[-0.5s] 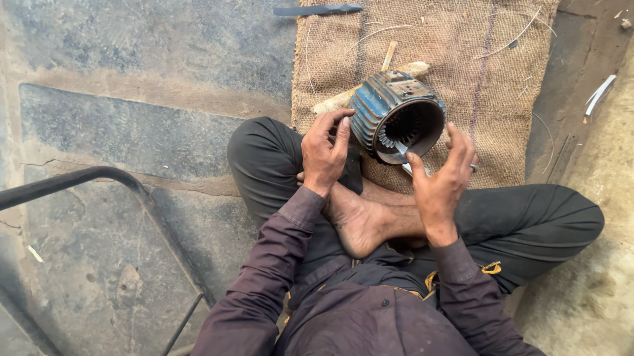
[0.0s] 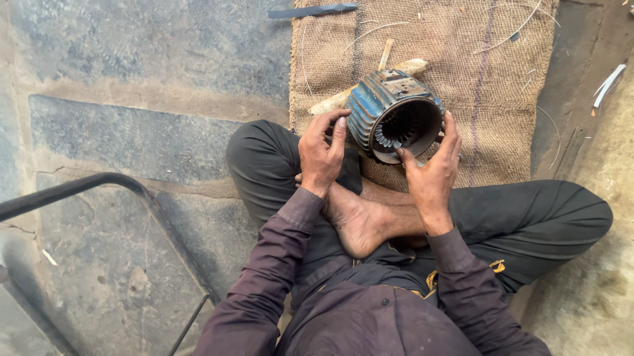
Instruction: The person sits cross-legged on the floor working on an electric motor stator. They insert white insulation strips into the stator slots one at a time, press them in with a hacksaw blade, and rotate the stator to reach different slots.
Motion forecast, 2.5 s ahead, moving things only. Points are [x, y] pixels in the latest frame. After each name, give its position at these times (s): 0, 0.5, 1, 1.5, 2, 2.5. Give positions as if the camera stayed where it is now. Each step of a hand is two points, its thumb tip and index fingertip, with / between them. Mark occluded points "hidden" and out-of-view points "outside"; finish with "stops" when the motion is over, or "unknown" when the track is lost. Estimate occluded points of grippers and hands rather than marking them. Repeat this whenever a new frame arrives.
left hand: [343, 120]/[346, 110] [346, 119]/[348, 110] [347, 118]/[349, 110] [347, 119]/[348, 111] [348, 123]/[349, 112] [372, 130]/[366, 103]

